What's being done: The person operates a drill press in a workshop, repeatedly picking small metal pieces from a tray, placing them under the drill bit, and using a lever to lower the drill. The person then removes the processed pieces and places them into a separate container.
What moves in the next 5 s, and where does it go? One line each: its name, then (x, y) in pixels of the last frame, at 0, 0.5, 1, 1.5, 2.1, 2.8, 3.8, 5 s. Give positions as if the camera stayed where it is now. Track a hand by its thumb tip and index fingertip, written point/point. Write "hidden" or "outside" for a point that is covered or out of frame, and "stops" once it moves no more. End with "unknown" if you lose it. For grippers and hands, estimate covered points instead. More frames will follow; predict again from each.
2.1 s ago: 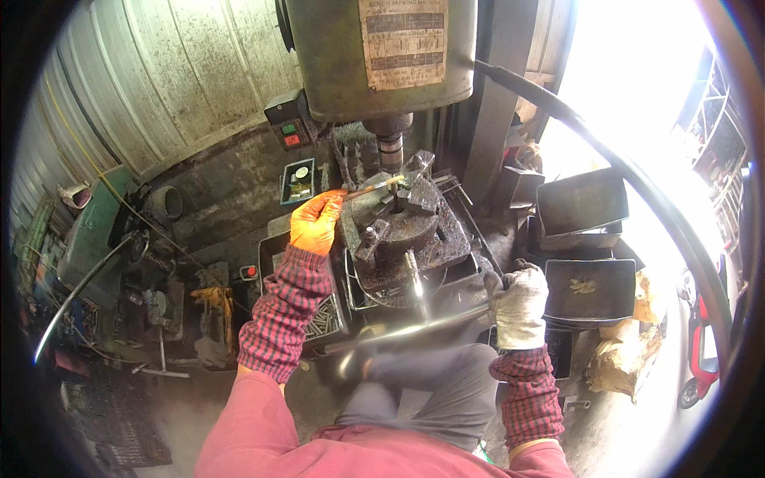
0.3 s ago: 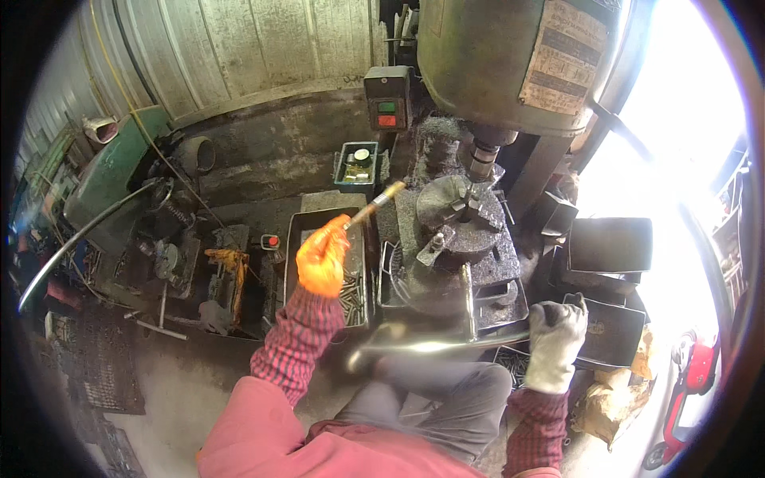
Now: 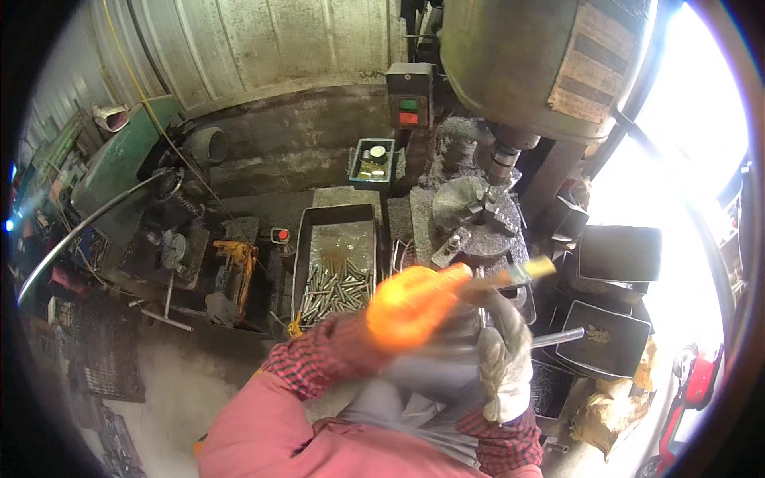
small wooden-handled brush: (504, 278) (591, 328) (593, 340) (597, 345) (607, 349) (605, 354) (604, 346) (606, 357)
left hand: (443, 297)/(459, 270) (371, 169)/(360, 148) (359, 171)/(362, 164) (347, 145)/(351, 140) (257, 190)/(250, 171) (359, 168)/(363, 164) (326, 152)/(326, 149) (436, 210)/(445, 203)
right hand: (474, 323)/(482, 297) (584, 329)/(558, 310) (589, 340)/(565, 326) (595, 346)/(568, 332) (600, 348)/(578, 335) (599, 352)/(576, 340) (594, 348)/(571, 335) (599, 360)/(575, 345)

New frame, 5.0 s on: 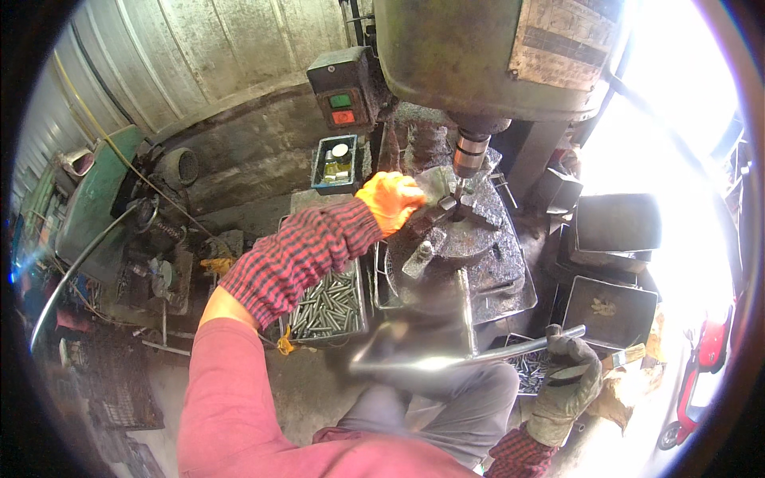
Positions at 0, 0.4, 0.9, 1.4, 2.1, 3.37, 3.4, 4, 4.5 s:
small wooden-handled brush: (610, 361) (614, 358) (481, 233) (346, 292) (294, 209) (315, 162) (316, 159) (328, 164) (329, 169)
left hand: (409, 207)/(418, 199) (243, 351)/(221, 310) (250, 354)/(227, 325) (285, 353)/(274, 337) (290, 237)/(288, 234) (310, 170)/(306, 161) (310, 169)/(305, 160) (316, 188)/(309, 171) (302, 306)/(291, 293)
right hand: (601, 364)/(575, 348) (607, 359)/(576, 345) (471, 222)/(444, 258) (345, 300)/(328, 297) (407, 387)/(408, 339) (521, 404)/(509, 367) (522, 404)/(510, 368) (569, 404)/(555, 375) unknown

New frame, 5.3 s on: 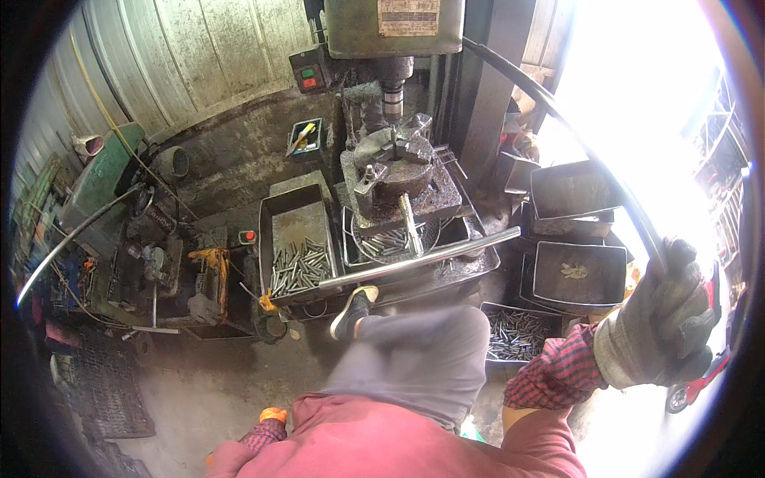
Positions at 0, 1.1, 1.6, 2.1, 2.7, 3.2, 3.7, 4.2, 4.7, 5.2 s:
long steel drill press feed lever: (592, 146) (569, 159) (561, 157) (555, 158) (562, 155) (566, 149) (584, 127) (595, 139) (591, 132) (600, 128)
left hand: (285, 411)/(281, 412) (284, 398)/(279, 397) (281, 396)/(274, 394) (279, 399)/(273, 398) (284, 408)/(279, 407) (287, 403)/(282, 404) (297, 401)/(288, 401) (292, 320)/(276, 323) (293, 397)/(280, 399) (295, 364)/(282, 365)
right hand: (669, 245)/(665, 296) (659, 281)/(650, 316) (647, 294)/(630, 329) (634, 287)/(614, 325) (641, 271)/(633, 307) (651, 267)/(635, 309) (663, 253)/(665, 295) (674, 251)/(686, 278) (674, 237)/(699, 245) (678, 219)/(693, 263)

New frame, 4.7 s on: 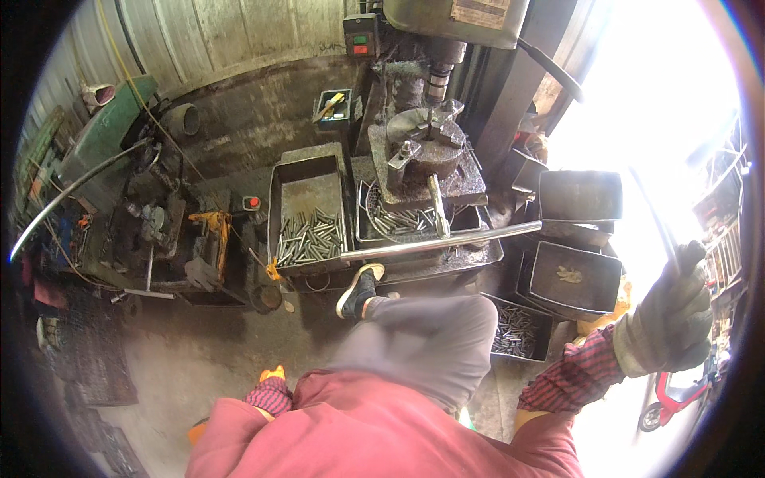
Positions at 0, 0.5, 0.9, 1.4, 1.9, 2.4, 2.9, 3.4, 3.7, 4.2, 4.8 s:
T-handle chuck wrench with long steel bar: (445, 241) (445, 241) (445, 241) (445, 241) (444, 242) (442, 241) (448, 213) (445, 228) (440, 239) (447, 238) (447, 238)
long steel drill press feed lever: (617, 146) (624, 144) (631, 144) (643, 136) (650, 145) stops
small steel pin: (428, 128) (428, 128) (428, 128) (428, 128) (428, 128) (428, 128) (429, 123) (428, 122) (421, 121) (378, 116) (376, 125)
left hand: (285, 371)/(272, 372) (291, 338)/(277, 337) (299, 309)/(290, 306) (322, 288)/(307, 257) (374, 264)/(380, 246) (411, 275)/(411, 241) (432, 130)/(423, 122) (429, 128)/(421, 125) (417, 115)/(415, 115) (372, 130)/(373, 115) (368, 134)/(376, 123)
right hand: (682, 251)/(702, 262) (688, 236)/(695, 276) (700, 231)/(708, 270) (709, 229)/(716, 233) (546, 214)/(528, 208) (527, 172)/(495, 190) (487, 191)/(494, 176) (434, 264)/(444, 228) (432, 285)/(422, 256) (479, 308)/(476, 281) (494, 304)/(489, 284)

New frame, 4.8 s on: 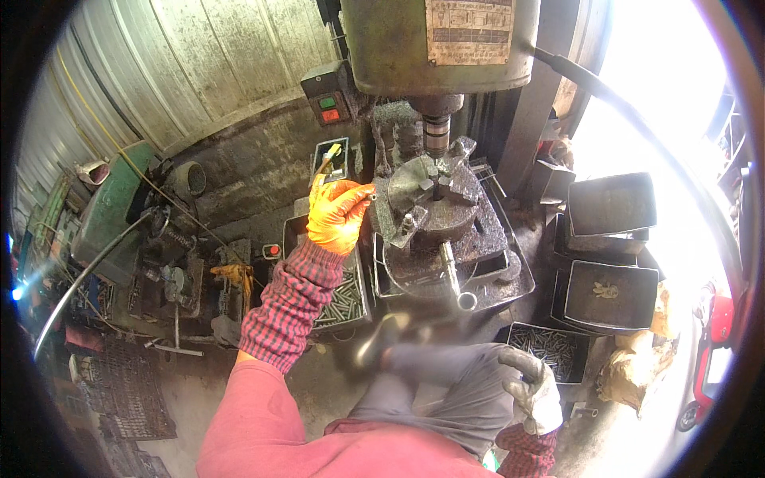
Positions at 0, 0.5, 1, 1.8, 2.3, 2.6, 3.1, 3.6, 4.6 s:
small steel pin: (371, 196) (363, 211) (252, 275) (250, 375) (192, 421) (189, 425) (188, 420) (200, 415) (203, 419)
yellow air blow gun with thin nozzle: (292, 334) (292, 334) (292, 334) (303, 373) (310, 393) (305, 404) (302, 414) (292, 418) (321, 294)
left hand: (366, 202)/(372, 190) (351, 219)/(361, 203) (261, 281)/(260, 276) (258, 377)/(260, 371) (199, 423)/(190, 415) (198, 426)/(189, 419) (189, 416)/(189, 412) (191, 412)/(195, 409) (199, 419)/(198, 413)
right hand: (508, 390)/(508, 359) (503, 389)/(503, 359) (481, 389)/(485, 363) (287, 395)/(266, 362) (261, 429)/(271, 415) (255, 440)/(267, 426) (268, 439)/(271, 427) (283, 434)/(274, 425) (302, 293)/(309, 300)

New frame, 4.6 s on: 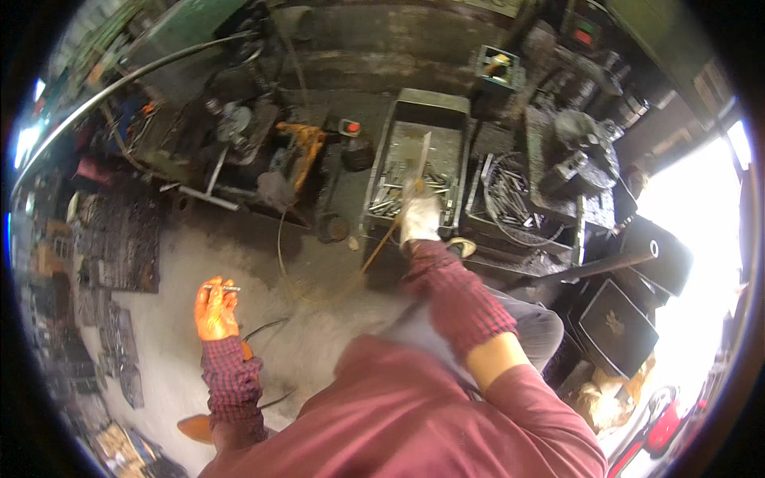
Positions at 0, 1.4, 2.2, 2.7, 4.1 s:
small steel pin: hidden hidden (384, 130) (484, 239) (498, 189)
yellow air blow gun with thin nozzle: (418, 186) (401, 225) stops
left hand: (215, 286)/(216, 278) (401, 190)/(396, 184) (385, 126)/(385, 127) (479, 241)/(492, 232) (501, 187)/(503, 173)
right hand: (409, 176)/(408, 187) (536, 361)/(549, 347) (517, 370)/(532, 351) (518, 369)/(530, 351) (523, 378)/(537, 361)

